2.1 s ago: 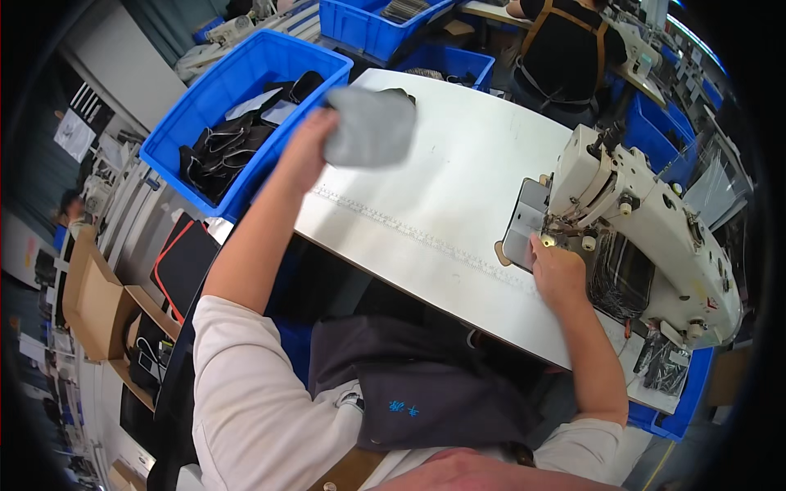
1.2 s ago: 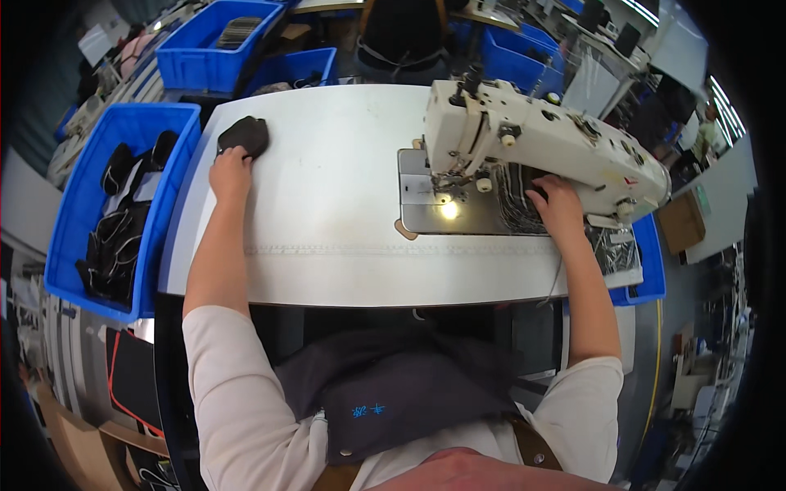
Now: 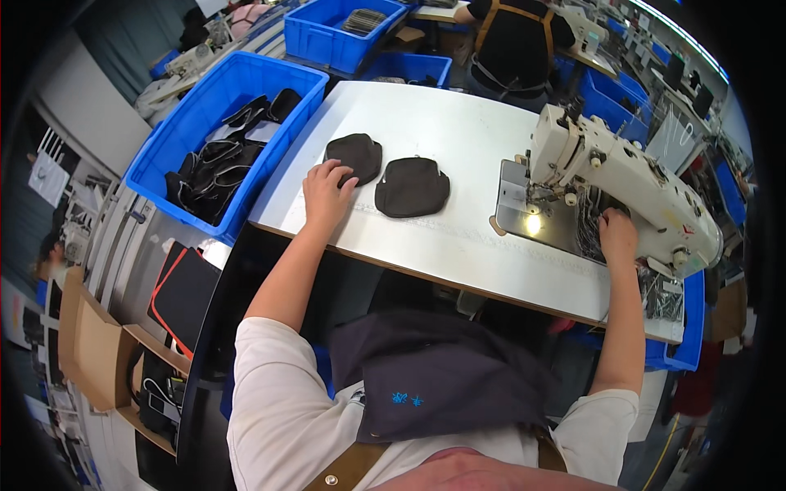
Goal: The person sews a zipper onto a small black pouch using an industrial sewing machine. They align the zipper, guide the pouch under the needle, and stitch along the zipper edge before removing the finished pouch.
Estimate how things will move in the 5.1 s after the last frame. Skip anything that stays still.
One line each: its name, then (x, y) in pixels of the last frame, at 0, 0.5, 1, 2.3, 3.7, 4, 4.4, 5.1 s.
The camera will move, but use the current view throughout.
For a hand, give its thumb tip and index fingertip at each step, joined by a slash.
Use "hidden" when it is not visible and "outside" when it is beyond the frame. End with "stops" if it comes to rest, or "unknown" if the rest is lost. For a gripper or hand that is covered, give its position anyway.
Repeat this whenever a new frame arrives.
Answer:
black zippered pouch: (413, 188) (422, 194) (412, 213) (479, 309) (483, 303) (470, 294) (460, 247) (468, 239)
plaid fabric panel: hidden (595, 221) (474, 216) (485, 221) (485, 221) (485, 221) (488, 219) hidden
left hand: (354, 181)/(349, 171) (428, 176)/(411, 163) (403, 183)/(393, 179) (451, 279)/(447, 285) (472, 276)/(473, 277) (476, 256)/(473, 261) (476, 204)/(476, 213) (492, 213)/(493, 213)
right hand: (602, 218)/(606, 219) (603, 230)/(603, 224) (467, 247)/(468, 225) (502, 271)/(500, 285) (510, 296)/(505, 302) (491, 295)/(489, 298) (498, 239)/(498, 221) (510, 252)/(511, 244)

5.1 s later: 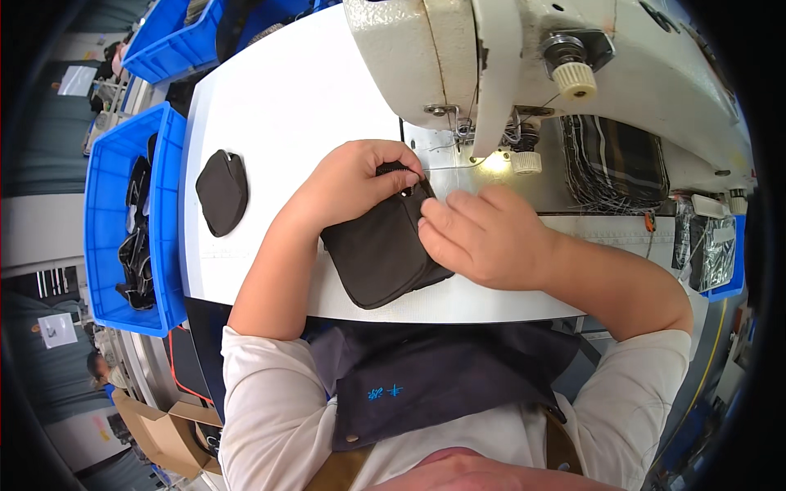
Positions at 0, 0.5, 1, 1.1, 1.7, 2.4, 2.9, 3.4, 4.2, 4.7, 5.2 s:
left hand: (411, 178)/(414, 176) (410, 180)/(408, 170) (401, 184)/(398, 171) (399, 183)/(398, 175) (398, 177)/(391, 171) (408, 169)/(403, 162) (411, 170)/(405, 166) (406, 166)/(400, 159) (404, 171)/(397, 166) (408, 166)/(400, 157) (414, 167)/(405, 154)
right hand: (450, 242)/(447, 232) (465, 257)/(455, 240) (462, 257)/(454, 239) (462, 259)/(454, 240) (462, 260)/(458, 247) (461, 262)/(459, 249) (464, 263)/(455, 243) (463, 269)/(458, 246) stops

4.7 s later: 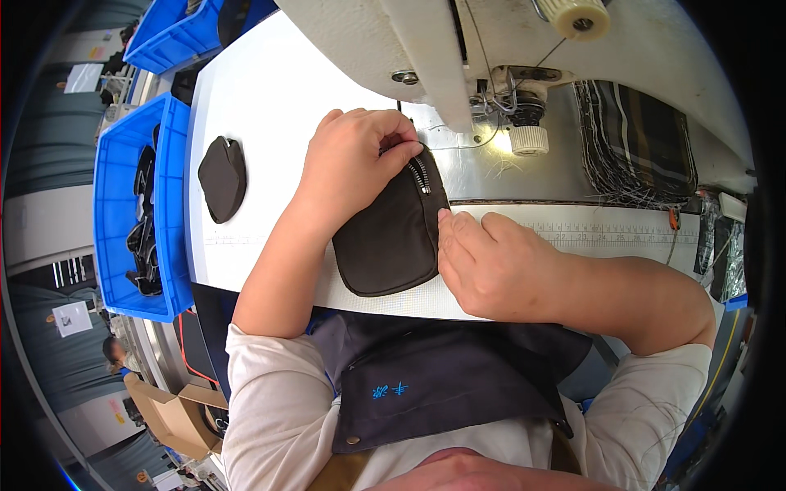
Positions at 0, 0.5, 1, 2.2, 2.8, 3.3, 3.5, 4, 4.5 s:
black zippered pouch: (389, 223) (388, 222) (410, 162) (413, 158) (408, 145) (406, 127) (405, 126) (406, 123) (402, 108)
left hand: (409, 148)/(401, 139) (415, 149)/(405, 134) (446, 96)/(453, 77) (433, 144)/(424, 105) (435, 193)/(452, 151) (435, 180)/(450, 139) (438, 178)/(449, 145) (444, 171)/(454, 145) (441, 154)/(452, 131)
right hand: (465, 262)/(459, 237) (468, 263)/(458, 238) (492, 202)/(476, 178) (488, 196)/(503, 184) (485, 207)/(476, 184) (479, 208)/(472, 176) (477, 212)/(470, 182) (477, 210)/(468, 179) (474, 190)/(465, 155)

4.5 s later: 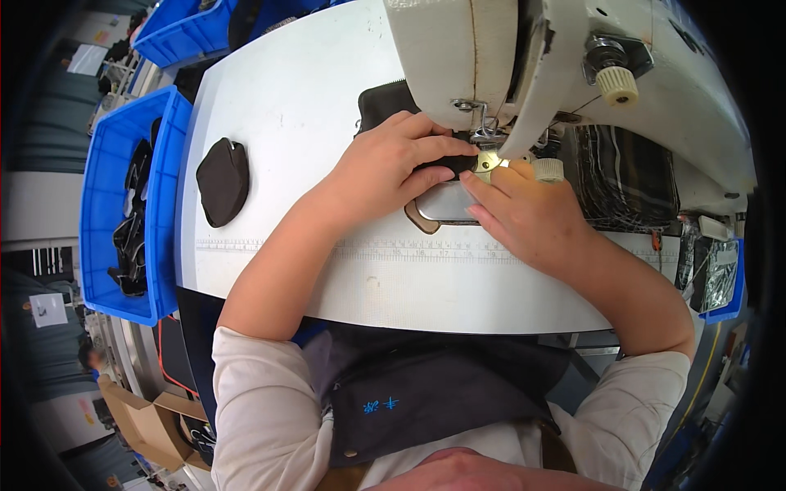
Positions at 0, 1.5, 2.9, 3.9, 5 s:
black zippered pouch: (415, 130) (404, 121) (404, 150) (403, 156) (404, 132)
left hand: (448, 177)/(460, 156) (443, 156)/(446, 140) (437, 176)/(448, 142) (439, 178)/(461, 165) (439, 185)/(457, 168)
right hand: (476, 212)/(470, 179) (472, 205)/(463, 171) (459, 218)/(461, 174) (458, 220)/(464, 189) (467, 223)/(465, 183)

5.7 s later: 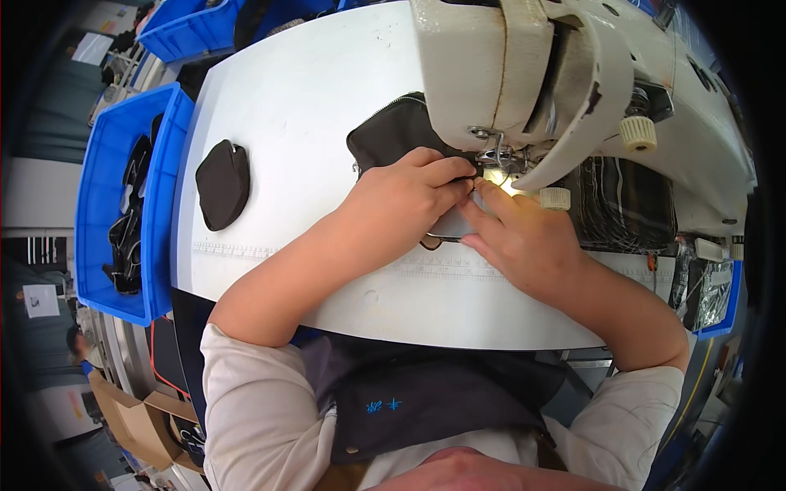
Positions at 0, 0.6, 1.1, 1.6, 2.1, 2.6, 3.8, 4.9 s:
black zippered pouch: (407, 147) (401, 155) (410, 179) (408, 181) (412, 181) (412, 178) (420, 159) (420, 156)
left hand: (439, 204)/(462, 185) (451, 207)/(470, 176) (464, 234)/(471, 185) (464, 244)/(470, 185) (460, 235)/(469, 181) (446, 236)/(466, 196) (456, 189)/(461, 154) (455, 189)/(464, 172)
right hand: (469, 245)/(472, 202) (486, 230)/(477, 195) (502, 233)/(490, 214) (502, 232)/(489, 212) (504, 228)/(494, 213) (492, 261)/(480, 230) (482, 194)/(488, 179) (487, 200)/(491, 199)

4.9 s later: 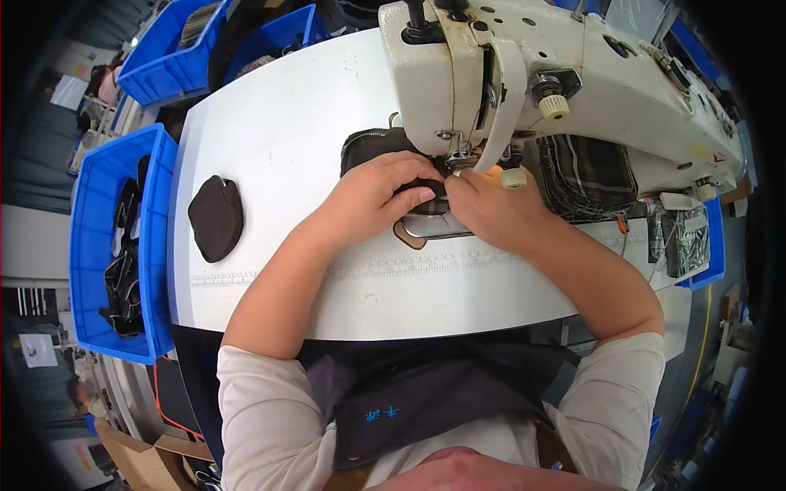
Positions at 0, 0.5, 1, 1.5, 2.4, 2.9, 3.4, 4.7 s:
black zippered pouch: (395, 169) (394, 172) (391, 172) (391, 170) (388, 164) (384, 160) (385, 157) (378, 168)
right hand: (460, 200)/(464, 198) (465, 241)/(446, 214) (467, 242)/(447, 214) (467, 231)/(453, 202) (471, 231)/(446, 200) (473, 223)/(451, 192) (471, 223)/(444, 197) (468, 215)/(448, 189)

